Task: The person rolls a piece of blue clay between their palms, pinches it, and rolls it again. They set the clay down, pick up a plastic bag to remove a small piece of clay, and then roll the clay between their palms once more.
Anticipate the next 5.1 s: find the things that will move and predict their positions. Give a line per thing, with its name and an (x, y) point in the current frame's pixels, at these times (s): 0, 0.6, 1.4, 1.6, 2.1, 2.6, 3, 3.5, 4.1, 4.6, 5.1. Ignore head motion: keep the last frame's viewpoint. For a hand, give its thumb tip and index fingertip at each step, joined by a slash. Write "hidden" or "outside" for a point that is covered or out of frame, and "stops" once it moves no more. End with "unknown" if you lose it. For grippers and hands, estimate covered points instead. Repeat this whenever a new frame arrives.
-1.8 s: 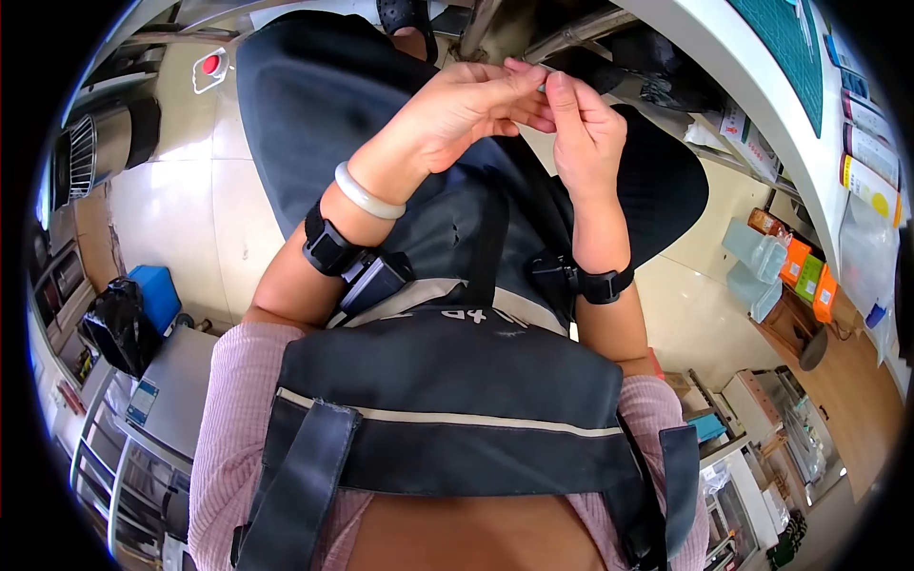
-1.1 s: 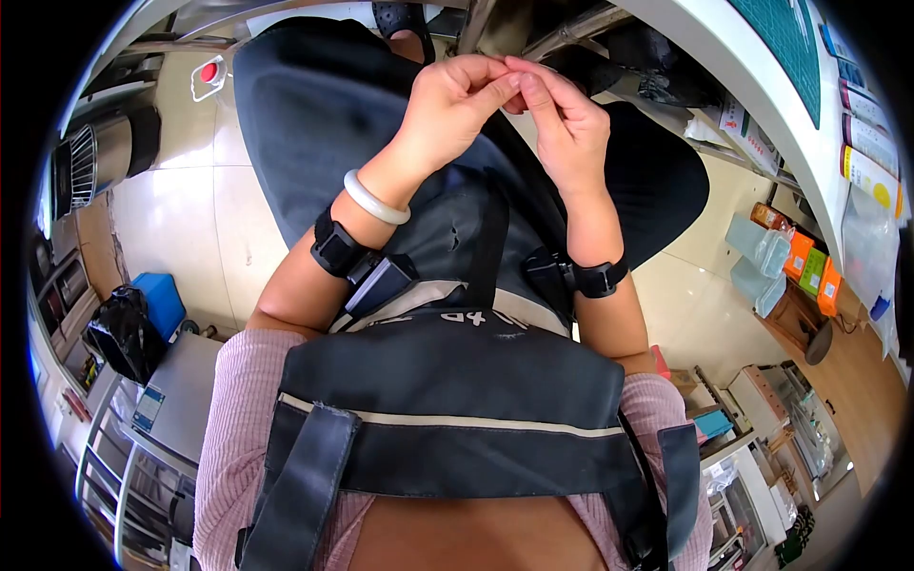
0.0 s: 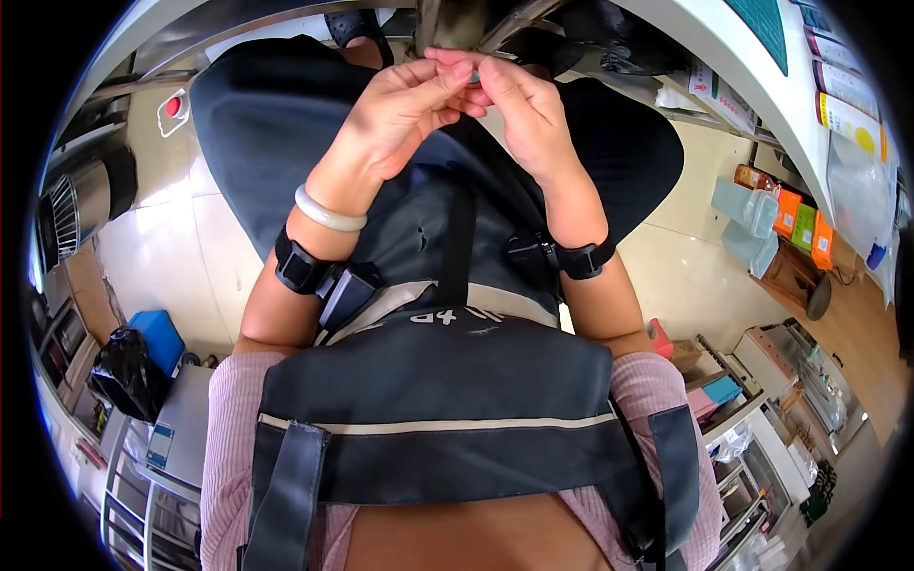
small light blue clay piece: (476, 77) (484, 76) (472, 82) (473, 88) (504, 79) (511, 66) (532, 71) (516, 43) (471, 20) (453, 32) (450, 45)
left hand: (460, 63)/(478, 73) (469, 60)/(495, 76) (457, 67)/(474, 88) (457, 76)/(472, 89) (429, 54)/(473, 82) (427, 46)/(463, 71) (430, 45)/(466, 69) (412, 12)/(458, 37) outside outside outside
right hand: (488, 59)/(449, 55) (485, 63)/(469, 54) (467, 86)/(456, 57) (471, 95)/(453, 53) (508, 76)/(505, 65) (514, 63)/(494, 38) (568, 47)/(498, 49) (539, 43)/(484, 10) (511, 4)/outside (472, 35)/(431, 6) (478, 19)/(418, 41)

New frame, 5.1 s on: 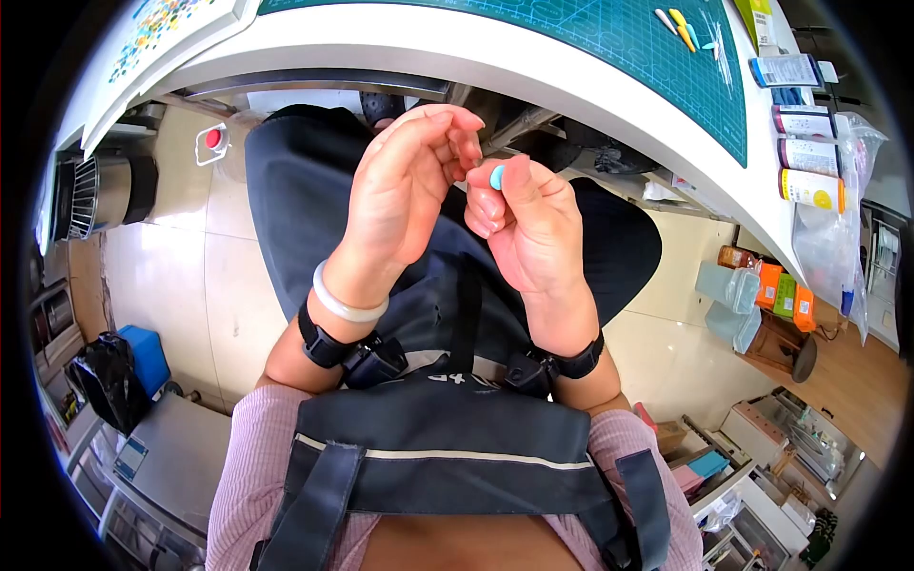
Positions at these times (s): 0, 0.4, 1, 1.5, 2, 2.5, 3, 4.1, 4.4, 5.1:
small light blue clay piece: (497, 177) (459, 187) (372, 203) (377, 193) (385, 179) (380, 192) (377, 203) (343, 199) (347, 205) (403, 194)
left hand: (431, 110)/(471, 114) (410, 101)/(464, 107) (279, 92)/(372, 33) (287, 90)/(411, 23) (219, 113)/outside (263, 103)/(403, 7) (252, 109)/(386, 4) (201, 149)/(276, 15) (213, 138)/(287, 9) (289, 129)/(430, 31)
right hand: (517, 161)/(476, 170) (455, 199)/(447, 163) (377, 246)/(385, 181) (349, 327)/(359, 148) unknown

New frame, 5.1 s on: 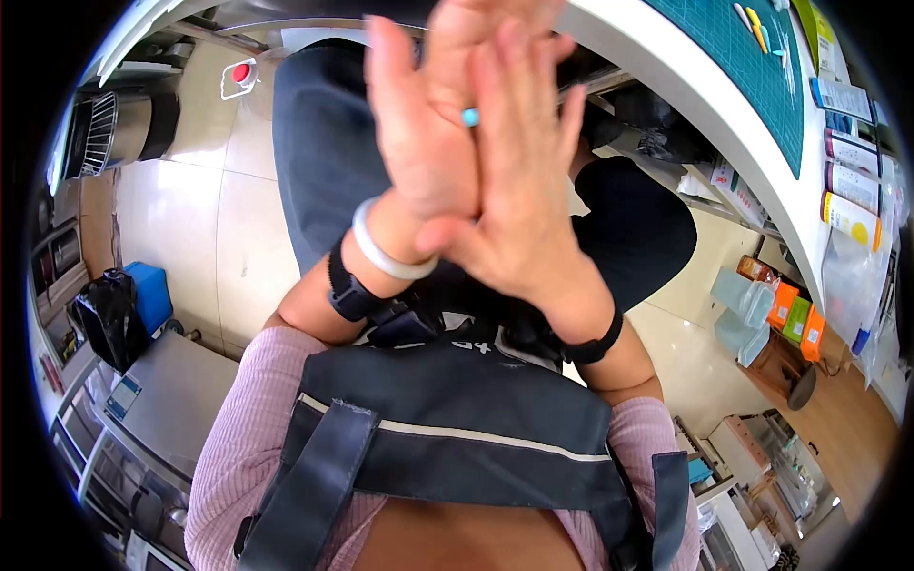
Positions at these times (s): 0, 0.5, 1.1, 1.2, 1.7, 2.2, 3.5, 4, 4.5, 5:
small light blue clay piece: (470, 117) (473, 91) (443, 108) (437, 111) (409, 130) (458, 91) (468, 89) (467, 116) (474, 103) (432, 120)
left hand: (344, 20)/outside (384, 2)/outside outside outside outside outside unknown
right hand: (400, 248)/(485, 51) (462, 264)/(576, 33) (387, 299)/(417, 120) (386, 272)/(445, 76) (383, 289)/(434, 86) (462, 122)/(475, 47) (437, 277)/outside (404, 230)/(483, 37) (401, 259)/(508, 6) (361, 332)/(388, 126)

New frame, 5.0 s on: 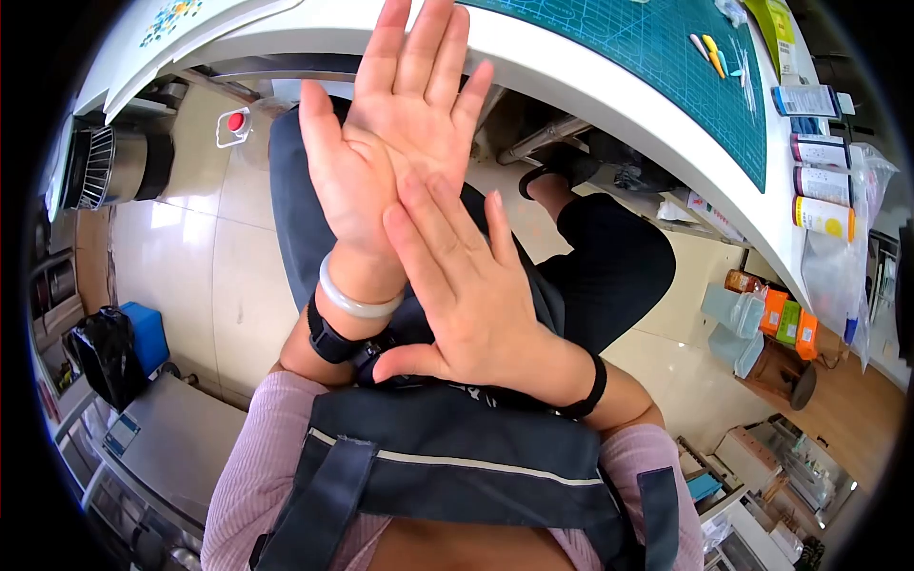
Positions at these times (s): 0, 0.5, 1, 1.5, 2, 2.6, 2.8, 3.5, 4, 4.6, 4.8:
small light blue clay piece: (425, 193) (396, 207) (450, 175) (734, 63) (727, 58) stops
light blue clay lump: outside outside outside outside outside outside outside (400, 29) outside outside outside
clear plastic bag with dark blue clay: outside outside outside outside outside outside outside outside (584, 6) outside outside
left hand: (302, 78)/outside (324, 75)/outside (363, 65)/(509, 11) (419, 66)/(517, 47) (422, 71)/(506, 65) (425, 78)/(502, 75) (391, 70)/(473, 67) outside outside outside outside
right hand: (372, 372)/(387, 197) (387, 347)/(410, 192) (478, 198)/(483, 154) (743, 67)/(749, 67) (744, 61)/(741, 58) outside outside outside outside outside outside

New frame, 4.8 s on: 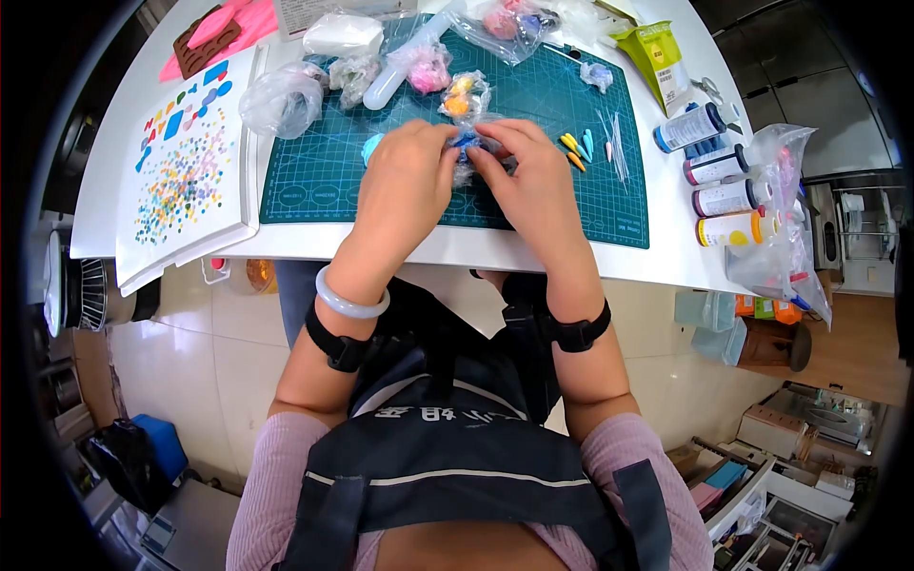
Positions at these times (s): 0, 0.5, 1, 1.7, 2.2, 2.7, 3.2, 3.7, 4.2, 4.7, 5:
clear plastic bag with dark blue clay: (467, 147) (455, 158) (459, 150) (468, 168) (453, 123) stops
small dark blue clay piece: hidden hidden hidden hidden (523, 127) (496, 179) (506, 266) (486, 319) (473, 337) (461, 353) (467, 355)
left hand: (454, 152)/(453, 134) (437, 120)/(437, 115) (447, 136)/(436, 117) (455, 137)/(450, 133) (438, 133)/(435, 101) (491, 171)/(487, 186) (506, 256)/(511, 270) (481, 329)/(495, 323) (445, 340)/(473, 355) (453, 352)/(465, 360) (463, 350)/(466, 360)
right hand: (478, 150)/(485, 129) (460, 147)/(469, 123) (464, 145)/(467, 124) (471, 132)/(466, 116) (535, 122)/(523, 115) (499, 180)/(488, 156) (507, 251)/(508, 240) (492, 314)/(487, 303) (457, 350)/(457, 340) (478, 356)/(448, 332) (475, 344)/(465, 338)

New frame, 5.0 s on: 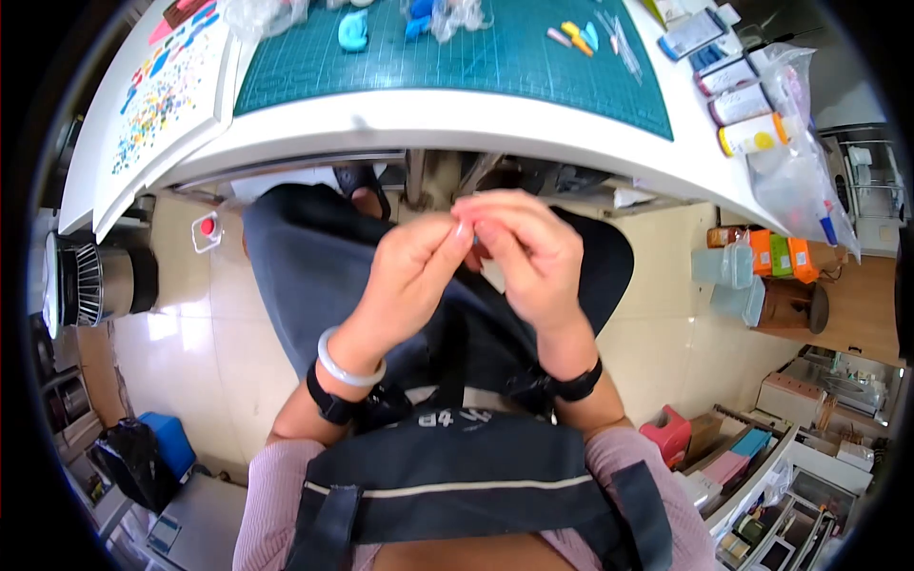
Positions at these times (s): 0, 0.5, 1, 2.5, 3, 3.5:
small dark blue clay piece: (474, 236) (444, 225) (334, 176) (467, 210) (495, 205) (524, 201)
left hand: (468, 225)/(473, 249) (441, 218)/(449, 221) (320, 173)/(337, 160) (447, 207)/(464, 207) (459, 205)/(485, 230) (457, 209)/(486, 227)
right hand: (484, 217)/(470, 211) (450, 229)/(438, 205) (449, 25)/(436, 35) (453, 214)/(454, 189) (486, 207)/(491, 210) (544, 188)/(501, 182)

